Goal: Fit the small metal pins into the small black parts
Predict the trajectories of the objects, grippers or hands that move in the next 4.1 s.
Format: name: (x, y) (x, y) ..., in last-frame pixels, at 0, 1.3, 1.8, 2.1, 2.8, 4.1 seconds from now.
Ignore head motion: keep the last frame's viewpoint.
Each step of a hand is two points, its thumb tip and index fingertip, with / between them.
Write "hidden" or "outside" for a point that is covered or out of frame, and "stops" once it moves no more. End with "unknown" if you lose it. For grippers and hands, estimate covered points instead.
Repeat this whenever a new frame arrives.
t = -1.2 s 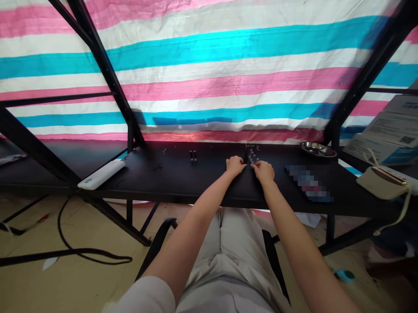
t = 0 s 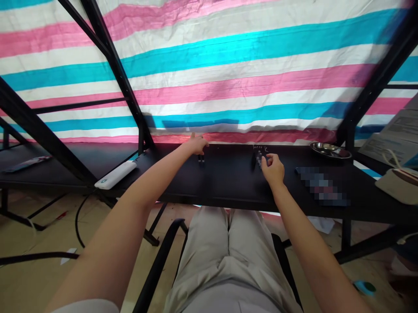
small black cylindrical part: (203, 156) (234, 154) (236, 165) (233, 164) (233, 163) (244, 166)
left hand: (204, 154)/(209, 147) (232, 151)/(232, 152) (234, 163)/(234, 163) (235, 165)/(235, 164) (231, 162)/(231, 165) (247, 170)/(246, 169)
right hand: (263, 158)/(266, 157) (253, 162)/(253, 157) (241, 168)/(241, 169) (241, 167)/(242, 169) (242, 167)/(240, 163) (269, 163)/(268, 162)

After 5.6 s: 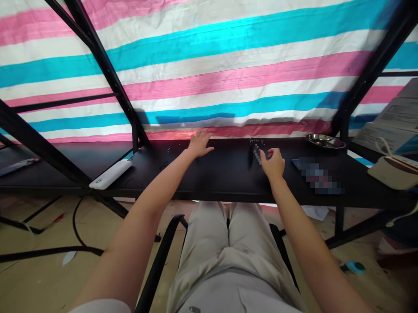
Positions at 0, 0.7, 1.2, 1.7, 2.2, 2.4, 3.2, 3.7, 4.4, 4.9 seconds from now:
small black cylindrical part: hidden (202, 155) (225, 159) (232, 163) (234, 163) (234, 162) (230, 160) (227, 158) (231, 163) (249, 162)
left hand: (213, 149)/(212, 135) (202, 156)/(205, 158) (225, 160)/(229, 160) (235, 162)/(232, 160) (236, 164)/(233, 161) (235, 161)/(232, 160) (233, 163)/(231, 159) (230, 158)/(227, 158) (235, 165)/(234, 163) (253, 165)/(251, 164)
right hand: (263, 152)/(268, 152) (263, 152)/(266, 153) (260, 153)/(261, 152) (234, 166)/(234, 164) (238, 163)/(238, 164) (238, 163)/(238, 164) (239, 163)/(237, 160) (237, 164)/(236, 163) (264, 159)/(265, 159) (261, 164)/(263, 166)

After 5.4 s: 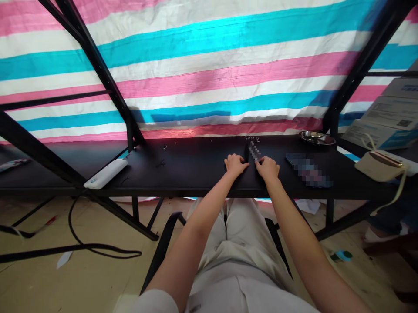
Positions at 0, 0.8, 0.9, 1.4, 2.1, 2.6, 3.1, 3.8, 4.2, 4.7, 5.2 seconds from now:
small black cylindrical part: (244, 160) (243, 158) (242, 157) (242, 156) (244, 156) (247, 159) (243, 157) (186, 149) (188, 151) stops
left hand: (249, 165)/(243, 163) (246, 163)/(248, 156) (246, 162)/(247, 158) (241, 156)/(240, 155) (242, 155)/(242, 152) (246, 158)/(247, 157) (244, 158)/(244, 154) (191, 154)/(189, 153) (192, 156)/(190, 157) (194, 156)/(191, 157) (213, 153)/(216, 142)
right hand: (256, 162)/(259, 162) (256, 162)/(259, 162) (256, 162)/(259, 162) (253, 163)/(254, 164) (248, 165)/(249, 165) (247, 161)/(249, 162) (244, 161)/(245, 163) (237, 165)/(235, 166) (239, 163)/(237, 164) (259, 148)/(257, 146) (261, 161)/(261, 158)

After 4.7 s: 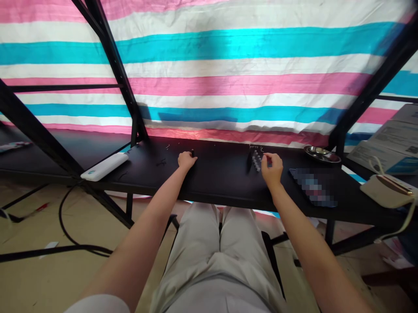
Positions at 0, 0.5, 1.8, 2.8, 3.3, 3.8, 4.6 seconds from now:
small black cylindrical part: hidden hidden (234, 165) (223, 160) (224, 160) stops
left hand: (196, 158)/(193, 159) (216, 157)/(221, 147) (234, 166)/(234, 164) (220, 160)/(219, 160) (220, 159)/(219, 159) (225, 163)/(227, 162) (224, 162)/(224, 162)
right hand: (264, 158)/(263, 156) (265, 171)/(264, 168) (258, 170)/(260, 170) (232, 166)/(232, 166) (232, 166)/(232, 165) (231, 166)/(231, 166) (228, 167)/(228, 167)

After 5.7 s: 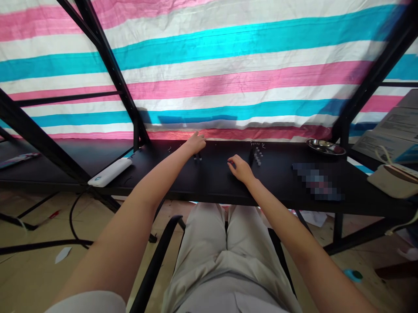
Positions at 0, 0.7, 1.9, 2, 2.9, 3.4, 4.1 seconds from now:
small black cylindrical part: hidden hidden hidden hidden (253, 158) (244, 163) (224, 159)
left hand: (199, 148)/(201, 151) (198, 148)/(200, 150) (198, 152)/(202, 149) (202, 154)/(208, 147) (250, 165)/(255, 156) (242, 162)/(242, 162) (220, 160)/(220, 159)
right hand: (230, 164)/(228, 162) (230, 163)/(228, 163) (230, 163)/(228, 162) (230, 162)/(229, 161) (266, 165)/(267, 160) (259, 166)/(261, 164) (258, 164)/(259, 165)

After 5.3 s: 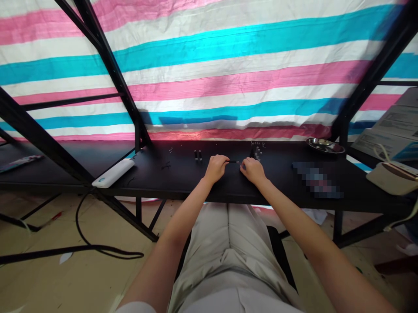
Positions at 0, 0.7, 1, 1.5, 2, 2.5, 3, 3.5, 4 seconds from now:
small black cylindrical part: (232, 162) (234, 162) (235, 163) (238, 163) (237, 163) (236, 163) (209, 151) (205, 154) (205, 155)
left hand: (228, 162)/(229, 162) (231, 163)/(232, 162) (231, 164)/(234, 162) (235, 166)/(236, 165) (234, 166)/(234, 164) (233, 163)/(233, 163) (210, 146)/(209, 148) (206, 150)/(205, 151) (205, 151)/(207, 153)

